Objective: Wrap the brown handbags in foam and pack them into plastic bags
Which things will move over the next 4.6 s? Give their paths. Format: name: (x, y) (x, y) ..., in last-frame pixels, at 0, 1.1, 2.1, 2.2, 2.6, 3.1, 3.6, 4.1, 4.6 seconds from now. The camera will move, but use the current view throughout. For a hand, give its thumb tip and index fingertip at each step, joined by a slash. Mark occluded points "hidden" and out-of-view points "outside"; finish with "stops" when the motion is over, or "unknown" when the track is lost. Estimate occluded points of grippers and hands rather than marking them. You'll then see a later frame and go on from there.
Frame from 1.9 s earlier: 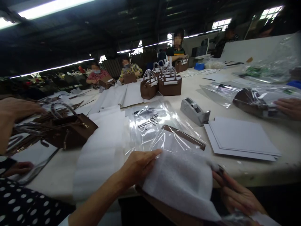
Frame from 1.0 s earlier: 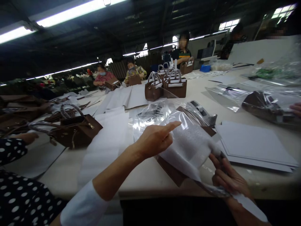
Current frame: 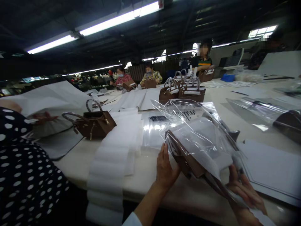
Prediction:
brown handbag: (200, 149) (169, 141) (166, 142) stops
clear printed plastic bag: (195, 135) (167, 137) (169, 137) (169, 137) (169, 137) (169, 137) (169, 137) (169, 137) (161, 136)
white cardboard sheet: (273, 166) (273, 166) (277, 167) (279, 169) (277, 162) (287, 166) (296, 168) (242, 162) (196, 157)
left hand: (176, 162)/(166, 146) (174, 150)/(174, 150) (250, 173)/(239, 166) (247, 171)/(240, 167) (257, 179)/(244, 159) (287, 197)/(277, 173) (288, 195)/(275, 173) (215, 179)/(218, 170) (173, 159)/(178, 152)
right hand: (237, 179)/(230, 168) (210, 162)/(202, 160) (288, 212)/(269, 175) (289, 212)/(268, 180) (280, 187)/(265, 170) (271, 152)/(266, 146) (273, 147)/(278, 147) unknown

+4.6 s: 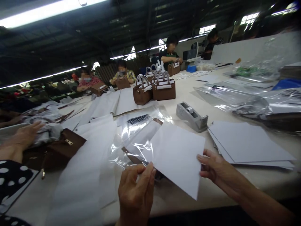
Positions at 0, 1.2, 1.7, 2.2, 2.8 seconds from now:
brown handbag: (141, 148) (141, 148) (141, 148) (148, 147) (145, 139)
clear printed plastic bag: (136, 144) (145, 141) (145, 141) (145, 143) (144, 133)
white cardboard sheet: (176, 156) (146, 140) (146, 140) (148, 140) (142, 130)
white cardboard sheet: (249, 143) (239, 137) (241, 132) (251, 174) (212, 187)
left hand: (151, 173)/(153, 165) (230, 177)/(228, 171) (232, 155)/(233, 159) (176, 175)/(179, 176) (172, 161)/(168, 162)
right hand: (194, 156)/(192, 154) (248, 157)/(236, 144) (253, 150)/(240, 146) (284, 165)/(264, 154) (218, 171)/(218, 167)

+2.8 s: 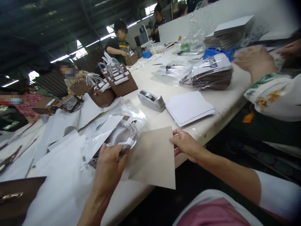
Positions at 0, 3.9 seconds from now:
right hand: (169, 140)/(170, 137) (118, 74)/(120, 73)

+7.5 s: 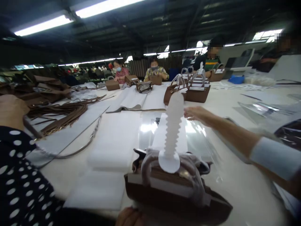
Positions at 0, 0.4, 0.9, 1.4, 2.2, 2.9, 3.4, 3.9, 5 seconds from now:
brown handbag: (174, 169) (163, 166) (163, 166) (182, 191) (171, 185) (178, 174) (177, 171) (178, 178) (180, 167)
white foam sheet: (167, 135) (167, 140) (149, 110) (169, 137) (169, 185) (170, 134) (176, 188) (161, 189) (169, 164)
right hand: (185, 110)/(183, 114) (176, 111)/(174, 112) (158, 106)/(155, 101) (179, 135)/(168, 143) (182, 150)/(177, 135) (176, 129)/(175, 129) (220, 189)/(208, 175) (217, 222)/(201, 195) (238, 202)/(234, 165)

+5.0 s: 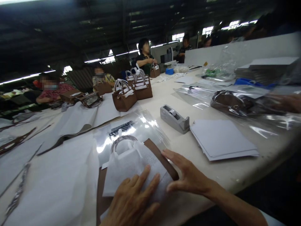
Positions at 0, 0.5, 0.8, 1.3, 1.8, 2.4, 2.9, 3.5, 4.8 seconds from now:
brown handbag: (134, 179) (134, 179) (134, 179) (134, 179) (134, 179) (134, 179) (136, 179) (147, 176) (136, 176)
white foam sheet: (134, 175) (135, 173) (136, 173) (137, 171) (137, 168) (140, 169) (135, 174) (148, 170) (137, 176)
piece of clear tape: hidden hidden (190, 122) (170, 154) (153, 181) hidden hidden hidden hidden
right hand: (170, 182)/(166, 150) (178, 108)/(181, 111) (189, 119)/(192, 121) (175, 145)/(179, 148) (153, 180)/(159, 181) (174, 177)/(177, 171) (108, 184)/(108, 174) (121, 219)/outside (181, 109)/(181, 110)

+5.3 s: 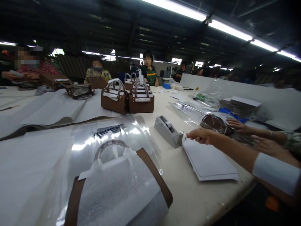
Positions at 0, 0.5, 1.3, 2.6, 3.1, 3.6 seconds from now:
brown handbag: (120, 191) (128, 201) (129, 196) (133, 205) (158, 202) (200, 197)
white foam sheet: (120, 191) (128, 203) (130, 194) (131, 202) (158, 203) (206, 204)
piece of clear tape: (185, 136) (178, 146) outside hidden hidden hidden
right hand: (187, 134)/(189, 136) (175, 148)/(176, 150) outside (99, 151)/(106, 153) unknown

